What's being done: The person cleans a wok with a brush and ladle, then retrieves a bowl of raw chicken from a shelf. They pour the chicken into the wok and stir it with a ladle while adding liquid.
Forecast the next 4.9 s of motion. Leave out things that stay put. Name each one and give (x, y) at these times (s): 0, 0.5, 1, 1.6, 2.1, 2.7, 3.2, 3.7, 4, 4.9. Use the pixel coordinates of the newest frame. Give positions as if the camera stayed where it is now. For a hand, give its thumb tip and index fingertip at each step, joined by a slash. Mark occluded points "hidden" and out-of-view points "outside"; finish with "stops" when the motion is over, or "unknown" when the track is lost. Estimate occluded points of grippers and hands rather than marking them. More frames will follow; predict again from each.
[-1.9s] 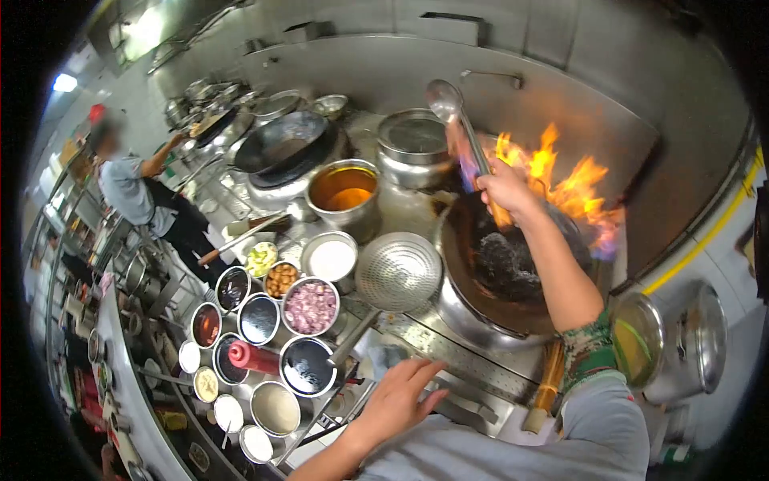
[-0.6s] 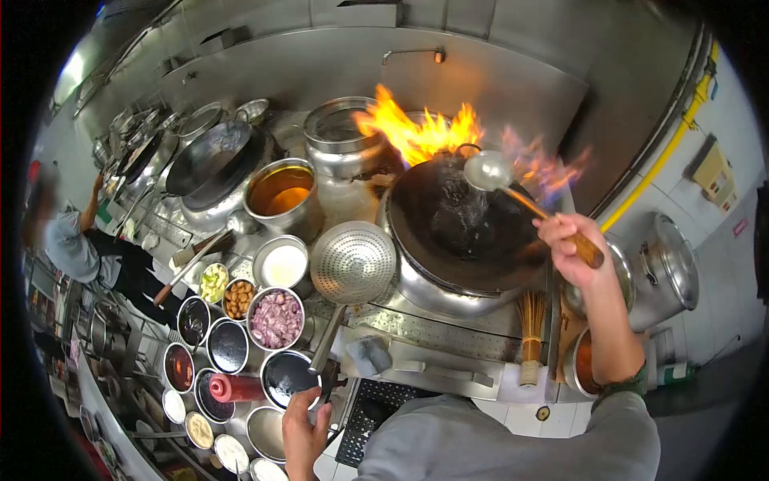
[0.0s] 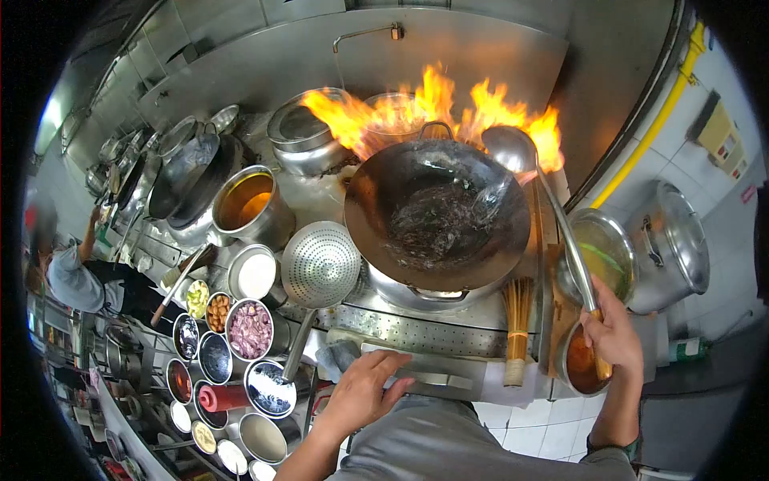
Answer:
steel ladle with wooden handle: (555, 210) (396, 117) (301, 132) (316, 123) (468, 197) (497, 256) (314, 133) (281, 119) (286, 128) (481, 271)
left hand: (409, 381)/(406, 360) (304, 410)/(293, 398) (288, 471)/(277, 464) (284, 464)/(274, 456) (282, 440)/(271, 426) (269, 437)/(261, 423) (260, 430)/(248, 420) (267, 449)/(255, 440) (262, 473)/(250, 464) (279, 475)/(269, 464)
right hand: (583, 314)/(588, 273) (434, 198)/(432, 174) (307, 133)/(310, 131) (361, 79)/(355, 79) (541, 192)/(506, 192) (488, 292)/(496, 247) (316, 163)/(320, 158) (296, 89)/(296, 89) (320, 82)/(321, 80) (506, 337)/(515, 308)

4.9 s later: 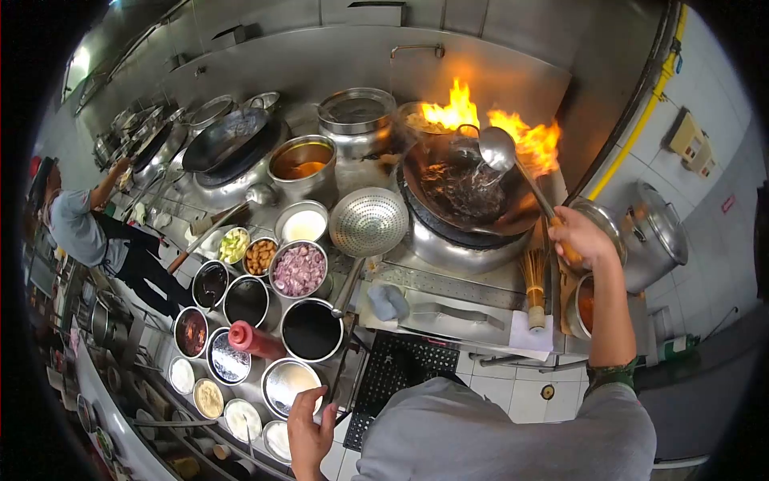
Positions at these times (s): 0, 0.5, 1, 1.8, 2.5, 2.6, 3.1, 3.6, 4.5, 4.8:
steel ladle with wooden handle: (531, 186) (425, 97) (367, 100) (476, 141) (459, 107) (428, 97) (366, 97) (411, 93) (548, 186) (536, 127)
left hand: (334, 407)/(324, 393) (344, 378)/(333, 364) (330, 399)/(314, 392) (318, 395)/(307, 382) (332, 368)/(321, 356) (326, 370)/(315, 357) (329, 388)/(315, 383) (332, 385)/(319, 375) (453, 354)/(444, 341) (449, 349)/(442, 336)
right hand: (551, 229)/(551, 216) (443, 139)/(443, 127) (373, 95)/(376, 95) (505, 136)/(501, 138) (482, 159)/(480, 139) (444, 138)/(444, 124) (374, 89)/(377, 89) (443, 82)/(442, 82) (585, 246)/(577, 221) (577, 199)/(572, 170)

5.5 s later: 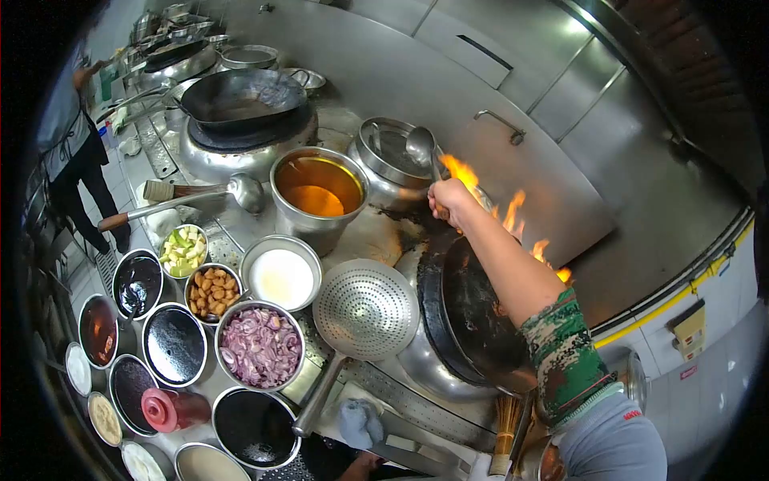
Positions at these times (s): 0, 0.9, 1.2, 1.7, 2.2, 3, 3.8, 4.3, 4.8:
steel ladle with wooden handle: (434, 170) (586, 252) (597, 319) (585, 352) (569, 235) (478, 179) (583, 342) (578, 355) (580, 332)
left hand: (368, 420)/(375, 419) (386, 435)/(390, 435) (386, 438)/(389, 437) (386, 440)/(389, 440) (331, 455)/(331, 453) unknown
right hand: (433, 190)/(433, 191) (625, 259)/(617, 261) (624, 334)/(614, 337) (607, 401)/(596, 381) (574, 306)/(570, 279) (531, 185)/(505, 185) (615, 378)/(606, 373) (609, 406)/(594, 388) (595, 409)/(594, 377)

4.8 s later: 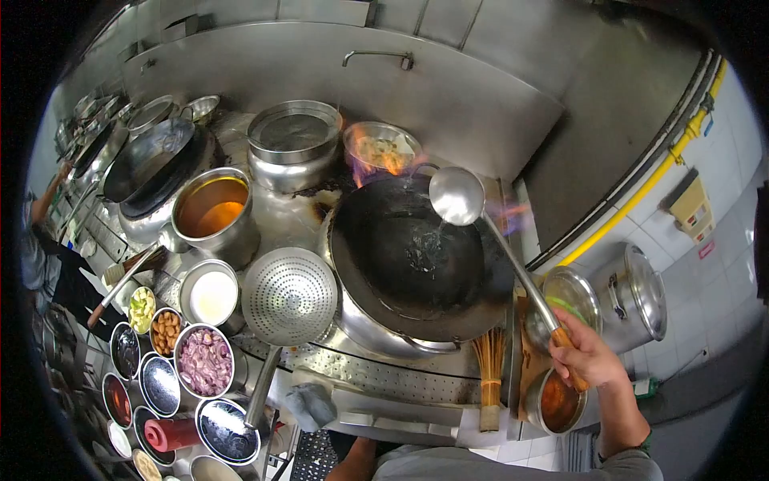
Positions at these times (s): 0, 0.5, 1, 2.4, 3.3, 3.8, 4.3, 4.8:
steel ladle with wooden handle: (508, 255) (345, 132) (320, 138) (302, 253) (237, 255) (514, 296) (518, 317) (559, 284)
right hand: (557, 356)/(550, 310) (366, 190)/(369, 162) (349, 139)/(349, 142) (356, 335)/(342, 289) (331, 310)/(299, 305) (540, 384)/(535, 341) (543, 359)/(533, 340) (586, 331)/(572, 304)

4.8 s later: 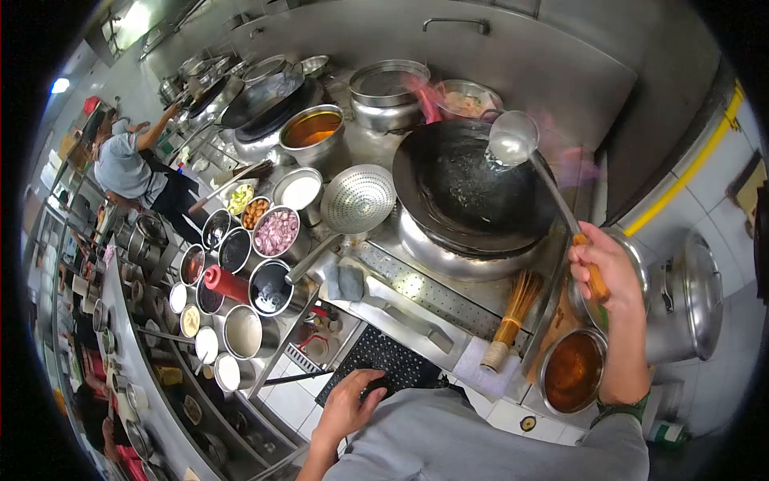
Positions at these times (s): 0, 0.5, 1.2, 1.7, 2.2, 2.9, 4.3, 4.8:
steel ladle with wooden handle: (554, 194) (534, 217) (175, 332) (190, 341) (175, 339) (444, 207) hidden hidden
left hand: (384, 391)/(381, 374) (341, 396)/(338, 379) (278, 426)/(275, 413) (260, 435)/(257, 424) (259, 432)/(257, 422) (302, 397)/(299, 384) unknown
right hand: (579, 251)/(576, 226) (538, 297)/(544, 263) (212, 388)/(211, 356) (219, 386)/(219, 361) (204, 366)/(199, 356) (457, 298)/(465, 259) unknown

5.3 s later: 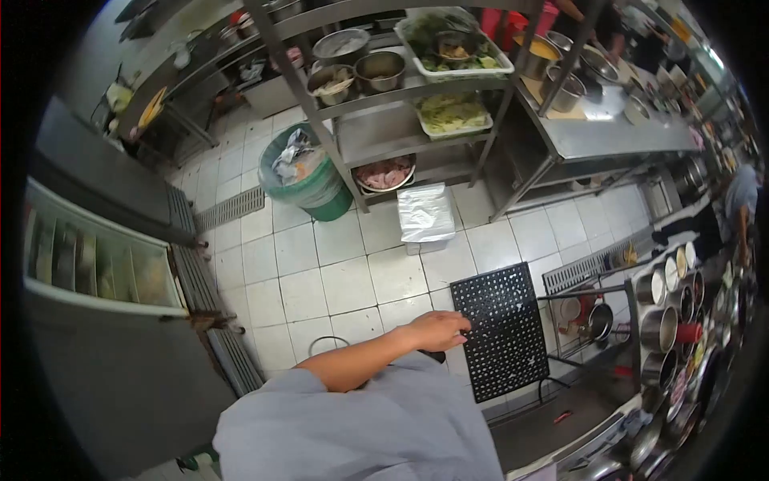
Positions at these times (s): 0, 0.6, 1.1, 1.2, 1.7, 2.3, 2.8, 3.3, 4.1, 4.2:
box topped with clear plastic bags: (425, 215) (425, 215) (425, 215) (425, 215) (424, 220) (469, 215) stops
steel bowl of raw chicken: (383, 170) (383, 170) (383, 170) (383, 170) (383, 170) (383, 170) (385, 178) (402, 175) (463, 301) (473, 324)
left hand: (457, 344)/(462, 332) (365, 293)/(366, 286) (373, 220)/(373, 224) (380, 220)/(379, 225) (408, 213)/(396, 216) (418, 206)/(413, 206) (353, 173)/(351, 176) (362, 172)/(365, 175) (450, 252)/(433, 252) (466, 277)/(450, 273)
right hand: (618, 470)/(629, 462) (483, 336)/(488, 322) (447, 286)/(453, 283) (447, 280)/(453, 276) (432, 295)/(443, 298) (436, 212)/(441, 211) (409, 166)/(412, 165) (426, 175)/(427, 175) (461, 360)/(467, 356) (460, 385)/(468, 382)

